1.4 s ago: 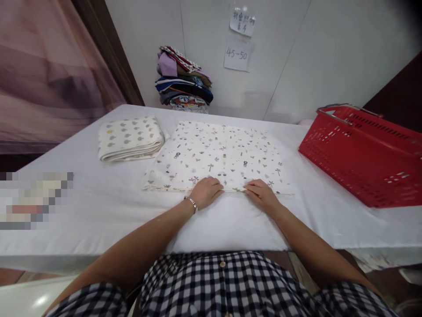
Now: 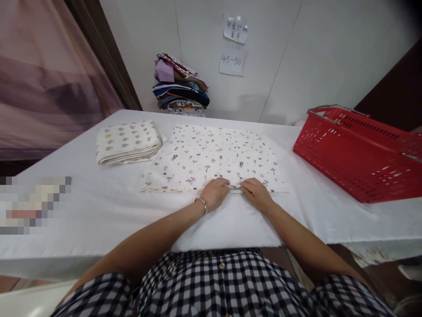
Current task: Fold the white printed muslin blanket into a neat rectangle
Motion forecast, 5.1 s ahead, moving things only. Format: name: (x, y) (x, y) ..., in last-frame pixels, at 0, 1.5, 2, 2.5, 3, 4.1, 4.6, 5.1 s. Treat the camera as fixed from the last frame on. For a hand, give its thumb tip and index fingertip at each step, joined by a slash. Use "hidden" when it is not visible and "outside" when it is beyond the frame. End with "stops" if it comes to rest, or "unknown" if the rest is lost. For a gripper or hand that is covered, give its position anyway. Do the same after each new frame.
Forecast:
white printed muslin blanket: (219, 158) (218, 158) (218, 158) (217, 158) (216, 158) (213, 160) (233, 164) (229, 165)
left hand: (227, 191)/(228, 194) (228, 192)/(230, 193) (228, 191)/(230, 193) (228, 192)/(229, 189) (227, 192)/(230, 190) (224, 192)/(228, 193) (243, 198)/(241, 197) (230, 204)/(231, 201)
right hand: (243, 188)/(238, 187) (239, 190)/(236, 190) (237, 193)/(235, 191) (240, 191)/(237, 191) (237, 192)/(232, 191) (278, 186)/(285, 188) unknown

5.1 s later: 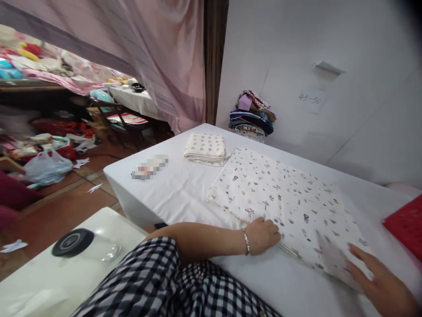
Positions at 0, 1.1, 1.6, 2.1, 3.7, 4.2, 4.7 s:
white printed muslin blanket: (284, 198) (285, 200) (276, 195) (274, 193) (263, 193) (264, 194) (258, 196)
left hand: (272, 240)/(274, 238) (202, 195)/(202, 196) (209, 190)/(207, 196) unknown
right hand: (346, 262)/(344, 247) (215, 209)/(215, 201) (217, 198)/(216, 201) (215, 200)/(212, 197) (275, 189)/(280, 182) (275, 177)/(279, 173) (274, 164)/(278, 162)

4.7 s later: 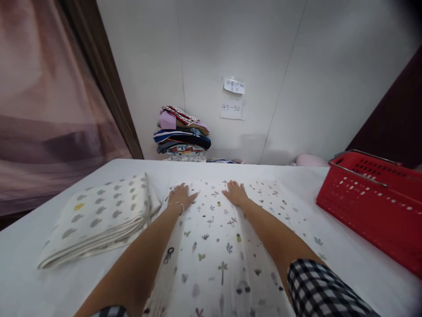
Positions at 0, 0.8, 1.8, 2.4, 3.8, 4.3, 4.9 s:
white printed muslin blanket: (221, 238) (222, 235) (223, 235) (225, 234) (231, 237) (239, 243) (243, 245)
right hand: (223, 191)/(227, 183) (249, 186)/(254, 181) (266, 190)/(271, 186) (272, 218)/(277, 207) (303, 263)/(298, 244) (261, 298)/(253, 259) outside/(214, 283)

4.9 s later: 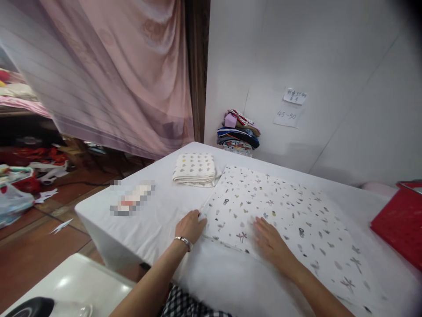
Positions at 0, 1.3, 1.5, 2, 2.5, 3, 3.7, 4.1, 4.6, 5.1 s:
white printed muslin blanket: (277, 214) (270, 216) (270, 216) (271, 214) (273, 214) (273, 215) (271, 211) (272, 209) (273, 206) (268, 223)
left hand: (203, 219)/(200, 220) (207, 215)/(208, 209) (207, 211)/(209, 205) (208, 208)/(207, 207) (209, 196)/(211, 203) (208, 200)/(212, 199) (210, 200)/(212, 200) (210, 200)/(212, 201) stops

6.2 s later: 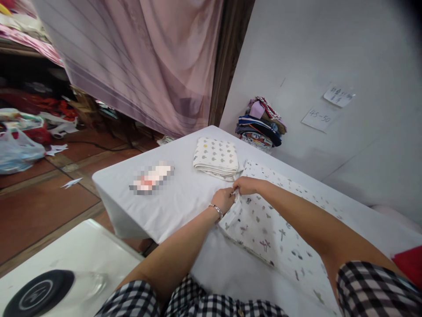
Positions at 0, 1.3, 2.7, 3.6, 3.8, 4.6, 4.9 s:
white printed muslin blanket: (290, 233) (283, 223) (281, 221) stops
left hand: (232, 196)/(235, 198) (237, 201)/(235, 203) (238, 204)/(236, 204) (232, 201)/(231, 199) (231, 202)/(231, 198) (235, 200)/(234, 195) (235, 201)/(234, 198)
right hand: (242, 192)/(234, 194) (250, 177)/(245, 179) (250, 168)/(245, 169) (247, 166)/(243, 167) (251, 168)/(245, 169) (247, 167)/(243, 168) (246, 170)/(242, 169)

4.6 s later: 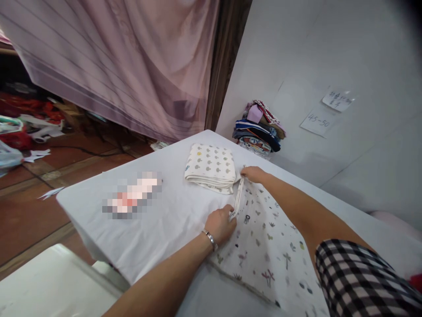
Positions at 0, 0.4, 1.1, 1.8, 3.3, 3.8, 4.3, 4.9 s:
white printed muslin blanket: (288, 242) (284, 242) (305, 217) (304, 210) (298, 243) (301, 248) (313, 258) (325, 263)
right hand: (245, 176)/(241, 178) (244, 180)/(240, 179) (242, 177)/(242, 174) (245, 167)/(246, 166) (235, 196)/(237, 189) (234, 212)/(234, 201) (229, 240)/(229, 221) (228, 292)/(230, 251)

